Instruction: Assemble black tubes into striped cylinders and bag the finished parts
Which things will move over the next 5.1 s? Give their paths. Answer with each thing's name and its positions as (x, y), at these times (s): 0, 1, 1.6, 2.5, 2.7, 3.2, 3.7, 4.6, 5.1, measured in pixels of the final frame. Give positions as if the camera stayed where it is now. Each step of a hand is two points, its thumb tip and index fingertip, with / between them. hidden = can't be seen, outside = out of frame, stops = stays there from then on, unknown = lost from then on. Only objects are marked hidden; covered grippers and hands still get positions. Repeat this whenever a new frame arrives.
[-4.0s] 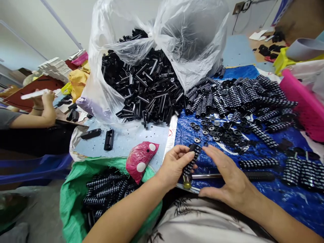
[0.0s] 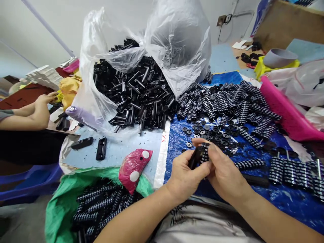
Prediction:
small mallet with yellow tip and black grip: (246, 180) (246, 180) (192, 166) (211, 181) (214, 177) stops
black plastic tube piece: (195, 158) (185, 157) (169, 160) hidden hidden hidden hidden hidden hidden
striped cylinder: (205, 154) (185, 171) (168, 165) hidden hidden hidden hidden hidden hidden
black plastic tube piece: hidden hidden hidden hidden (139, 127) (137, 135) (159, 149) (189, 157) (192, 160)
striped cylinder: hidden hidden hidden hidden hidden (244, 109) (247, 128) (200, 159) (198, 168)
left hand: (213, 164)/(204, 163) (187, 160)/(186, 159) (177, 168)/(169, 164) (134, 131)/(133, 132) (142, 125)/(140, 126) (141, 128)/(137, 131) (167, 146)/(163, 143) (210, 162)/(202, 160) (197, 154)/(199, 161)
right hand: (208, 150)/(198, 141) (196, 185)/(199, 158) (194, 171)/(187, 164) (202, 183)/(199, 177) (232, 149)/(229, 144) (237, 115)/(247, 108) (252, 122)/(254, 121) (200, 174)/(203, 139) (193, 193)/(202, 156)

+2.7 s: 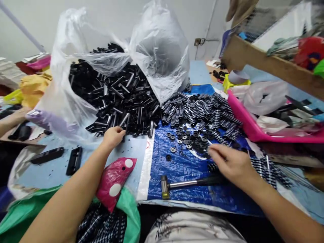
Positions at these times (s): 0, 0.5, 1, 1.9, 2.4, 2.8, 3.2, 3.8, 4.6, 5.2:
small mallet with yellow tip and black grip: (195, 182) (195, 182) (195, 182) (195, 182) (195, 182) (195, 182) (196, 168) (176, 192) (194, 181) (194, 181)
black plastic tube piece: (123, 135) (119, 144) (142, 158) (172, 164) (175, 167) (174, 175) (156, 169) (157, 170) hidden hidden
striped cylinder: hidden (217, 117) (220, 134) (182, 166) (181, 175) (178, 178) (152, 174) (154, 177) hidden hidden
black plastic tube piece: hidden hidden hidden (151, 130) (151, 130) (151, 130) (151, 130) (151, 130) (153, 126) (147, 145)
left hand: (126, 132)/(123, 134) (123, 136)/(119, 140) (151, 154)/(147, 151) (191, 168)/(185, 166) (179, 160)/(181, 167) (178, 165)/(175, 167) (160, 176)/(156, 173) (163, 179)/(154, 173) (155, 128)/(153, 130) (145, 140)/(147, 144)
right hand: (209, 153)/(207, 149) (212, 122)/(219, 117) (223, 129)/(224, 128) (182, 181)/(185, 145) (176, 201)/(183, 163) (177, 205)/(182, 160) (194, 178)/(190, 172) (172, 196)/(166, 192) (209, 159)/(204, 154) (225, 129)/(221, 132)

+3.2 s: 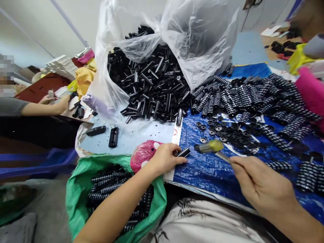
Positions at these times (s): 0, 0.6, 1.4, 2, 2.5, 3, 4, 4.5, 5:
small mallet with yellow tip and black grip: (231, 161) (204, 179) (225, 174) (225, 174) (225, 174) (225, 174) (225, 174) (211, 158) (206, 180)
black plastic tube piece: (179, 117) (179, 117) (182, 112) (177, 129) (192, 148) (206, 152) (197, 147) (184, 153) (185, 152)
striped cylinder: hidden hidden hidden hidden (237, 162) (218, 152) (196, 158) (181, 158) (181, 158)
left hand: (188, 161)/(184, 157) (190, 164)/(181, 157) (184, 114)/(181, 116) (177, 123)/(177, 128) (201, 143)/(195, 140) (229, 161)/(219, 156) (203, 151)/(199, 149) (190, 161)/(184, 156) (184, 162)/(178, 156)
right hand: (231, 169)/(225, 163) (201, 181)/(195, 176) (253, 153)/(247, 147) (283, 120)/(276, 124) (236, 138)/(219, 146) (228, 148)/(212, 134) (209, 179)/(215, 153) (216, 162)/(210, 156) (205, 183)/(198, 177)

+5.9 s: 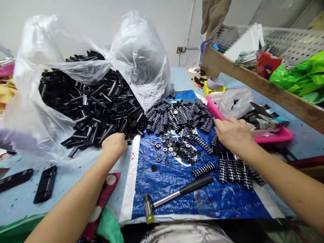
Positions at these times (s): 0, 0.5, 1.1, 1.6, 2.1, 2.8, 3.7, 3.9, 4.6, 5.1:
small mallet with yellow tip and black grip: (179, 193) (179, 193) (179, 193) (179, 193) (179, 193) (179, 193) (164, 181) (171, 188) (180, 199) (179, 196)
black plastic tube piece: (128, 142) (120, 150) (128, 171) (149, 180) (161, 177) (157, 181) (141, 184) (145, 181) hidden hidden
striped cylinder: hidden hidden (211, 129) (193, 172) (173, 173) (161, 192) (139, 191) (137, 197) hidden hidden
black plastic tube piece: hidden hidden hidden hidden hidden hidden (115, 154) (115, 154) (115, 154) (103, 159)
left hand: (123, 141)/(123, 143) (121, 153)/(118, 155) (134, 165)/(130, 168) (155, 172)/(154, 170) (175, 181)/(169, 178) (159, 178)/(166, 177) (149, 194)/(142, 189) (148, 194)/(141, 189) (110, 158)/(105, 169) (106, 160)/(100, 161)
right hand: (218, 126)/(217, 128) (209, 130)/(208, 133) (210, 130)/(210, 130) (194, 153)/(183, 158) (177, 158)/(166, 163) (162, 208)/(165, 179) (166, 185)/(163, 181) (164, 197)/(156, 191) (170, 208)/(169, 202) (208, 130)/(203, 133)

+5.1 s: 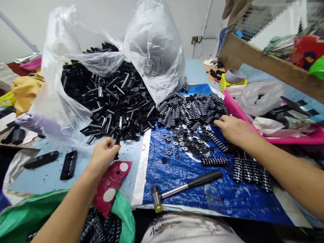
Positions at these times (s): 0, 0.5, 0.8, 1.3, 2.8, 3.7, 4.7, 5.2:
small mallet with yellow tip and black grip: (187, 186) (187, 186) (187, 186) (187, 186) (177, 172) (188, 193) stops
black plastic tube piece: (117, 146) (142, 161) (159, 170) (164, 168) (151, 169) hidden hidden hidden
striped cylinder: hidden (204, 151) (189, 171) (172, 166) (150, 176) hidden hidden hidden
black plastic tube piece: hidden hidden hidden hidden hidden hidden (130, 153) (144, 166)
striped cylinder: hidden hidden hidden hidden hidden hidden (175, 122) (188, 161)
left hand: (119, 148)/(114, 148) (146, 152)/(143, 147) (164, 163)/(165, 166) (181, 172)/(176, 170) (159, 179)/(154, 174) (124, 155)/(126, 156) (133, 148)/(131, 149) (148, 159)/(147, 158)
right hand: (223, 125)/(217, 129) (205, 143)/(197, 142) (187, 152)/(179, 157) (173, 177)/(174, 148) (180, 176)/(176, 170) (185, 197)/(182, 191) (175, 127)/(178, 119) (189, 141)/(180, 149)

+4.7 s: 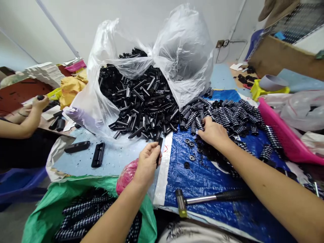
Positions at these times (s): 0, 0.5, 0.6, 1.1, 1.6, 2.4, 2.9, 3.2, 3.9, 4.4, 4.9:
small mallet with yellow tip and black grip: (216, 197) (216, 197) (216, 197) (216, 197) (216, 197) (214, 192) (220, 189) (203, 200) (220, 196) stops
black plastic tube piece: (158, 150) (172, 164) (178, 166) (198, 169) (196, 169) (177, 171) (178, 171) (177, 171) hidden hidden hidden
striped cylinder: (200, 125) (219, 167) (221, 172) (208, 166) (203, 185) (173, 177) (170, 183) (171, 180) hidden hidden hidden
black plastic tube piece: hidden hidden hidden hidden (158, 141) (158, 141) (158, 141) (158, 141) (159, 138) (149, 157) (164, 161)
striped cylinder: hidden hidden hidden hidden hidden hidden hidden hidden hidden (195, 125) (220, 153)
left hand: (162, 145)/(158, 146) (178, 158)/(174, 157) (185, 159)/(181, 160) (217, 177)/(208, 174) (197, 164)/(200, 174) (180, 176)/(178, 173) (181, 181)/(174, 174) (174, 186)/(170, 177) (157, 141)/(158, 142) (152, 147)/(152, 150) (169, 149)/(169, 151)
right hand: (200, 130)/(204, 123) (221, 147)/(208, 153) (220, 148)/(207, 156) (215, 163)/(205, 149) (200, 198)/(212, 168) (218, 197)/(213, 190) (211, 194)/(202, 184) (205, 204)/(199, 196) (210, 156)/(207, 152) (197, 125)/(199, 123) (223, 140)/(211, 140)

